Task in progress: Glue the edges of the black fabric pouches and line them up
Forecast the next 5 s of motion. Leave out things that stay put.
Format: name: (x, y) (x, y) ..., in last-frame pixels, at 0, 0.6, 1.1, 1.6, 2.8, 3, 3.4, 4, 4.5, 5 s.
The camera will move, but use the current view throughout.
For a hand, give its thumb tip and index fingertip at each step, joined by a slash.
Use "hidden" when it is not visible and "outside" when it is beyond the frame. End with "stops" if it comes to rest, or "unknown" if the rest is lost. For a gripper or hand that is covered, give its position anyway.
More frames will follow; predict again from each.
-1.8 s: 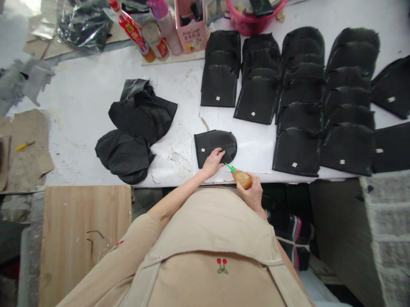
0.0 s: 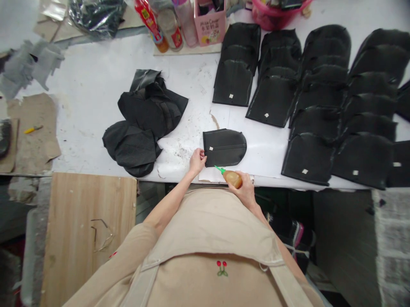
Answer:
glue squeeze bottle with green nozzle: (233, 178) (226, 176) (226, 175) (249, 173) (261, 168) stops
black fabric pouch with white sticker: (224, 148) (225, 148) (225, 147) (225, 148) (221, 149) (217, 147) (184, 64) (200, 69) stops
left hand: (204, 158)/(204, 153) (204, 158)/(204, 154) (205, 158)/(204, 154) (205, 157)/(204, 154) (204, 152)/(201, 149) (199, 148)/(202, 144) (175, 67)/(174, 60) (204, 81)/(199, 81) (189, 106)/(189, 101) (176, 112)/(179, 112)
right hand: (230, 182)/(234, 172) (224, 180)/(226, 170) (224, 179)/(227, 170) (255, 172)/(250, 168) (268, 168)/(261, 164) (267, 168)/(262, 164) (267, 167)/(263, 164) (268, 167)/(264, 165) (267, 166)/(263, 164) (267, 166)/(261, 163)

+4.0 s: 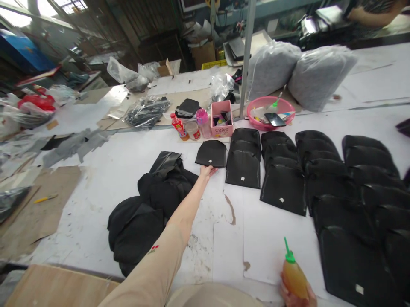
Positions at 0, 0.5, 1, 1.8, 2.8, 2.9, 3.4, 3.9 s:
black fabric pouch: hidden (186, 180) (183, 184) (211, 224) (229, 247) (228, 247) (227, 249) (237, 259)
left hand: (215, 165)/(211, 164) (201, 185)/(201, 181) (188, 190)/(191, 189) (206, 247)/(210, 248) (244, 268)/(246, 259) (240, 274)/(242, 263) (222, 269)/(225, 271) (236, 216)/(237, 218)

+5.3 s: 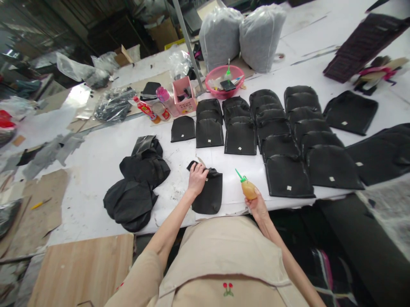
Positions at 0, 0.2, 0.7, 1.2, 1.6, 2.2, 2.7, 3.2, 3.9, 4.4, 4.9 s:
glue squeeze bottle with green nozzle: (249, 189) (248, 190) (249, 189) (248, 189) (248, 190) (248, 189) (249, 188) (244, 185) (238, 178) stops
black fabric pouch: (207, 190) (208, 185) (209, 183) (208, 183) (208, 184) (208, 177) (211, 188) stops
left hand: (204, 174)/(209, 172) (204, 168)/(206, 163) (208, 177)/(209, 177) (209, 178)/(210, 174) (209, 173)/(210, 175) (197, 175)/(201, 172) (210, 170)/(216, 167) (222, 193)/(215, 174) (226, 197)/(218, 173) unknown
right hand: (254, 188)/(252, 187) (255, 188)/(252, 188) (254, 188)/(251, 187) (255, 188)/(251, 188) (255, 188)/(250, 188) (255, 188)/(250, 187) (255, 188)/(252, 188) (246, 184)/(248, 184) (235, 180)/(241, 173) stops

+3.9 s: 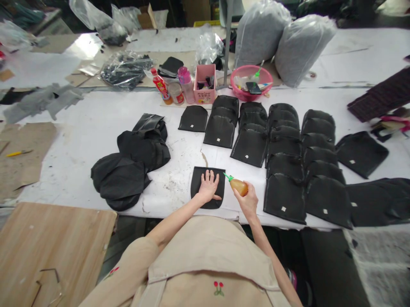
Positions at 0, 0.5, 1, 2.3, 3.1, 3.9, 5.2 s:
glue squeeze bottle with green nozzle: (238, 186) (237, 184) (238, 185) (238, 183) (237, 185) (238, 190) (238, 201)
right hand: (235, 188)/(243, 182) (235, 184)/(241, 178) (236, 186)/(241, 180) (235, 184)/(241, 179) (235, 185)/(241, 180) (235, 191)/(241, 185) (236, 202)/(242, 195)

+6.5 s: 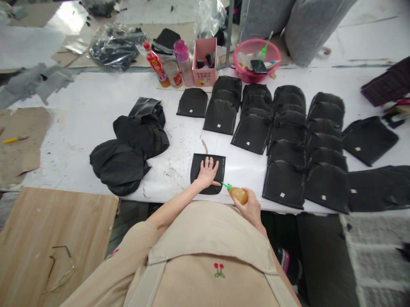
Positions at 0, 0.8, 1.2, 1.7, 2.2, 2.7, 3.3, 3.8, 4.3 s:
right hand: (235, 197)/(241, 189) (234, 201)/(240, 193) (233, 204)/(239, 196) (234, 205)/(238, 196) (235, 202)/(240, 193) (234, 203)/(239, 194) (233, 199)/(238, 191) (234, 201)/(238, 193) (239, 200)/(244, 193)

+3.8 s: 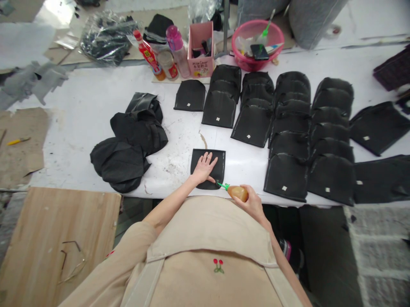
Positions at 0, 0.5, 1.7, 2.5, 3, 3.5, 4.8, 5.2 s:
right hand: (235, 196)/(239, 188) (240, 194)/(245, 188) (245, 188)/(246, 187) (248, 188)/(246, 187) (249, 189)/(247, 187) (248, 189)/(247, 189) (238, 200)/(244, 191) (241, 200)/(245, 193)

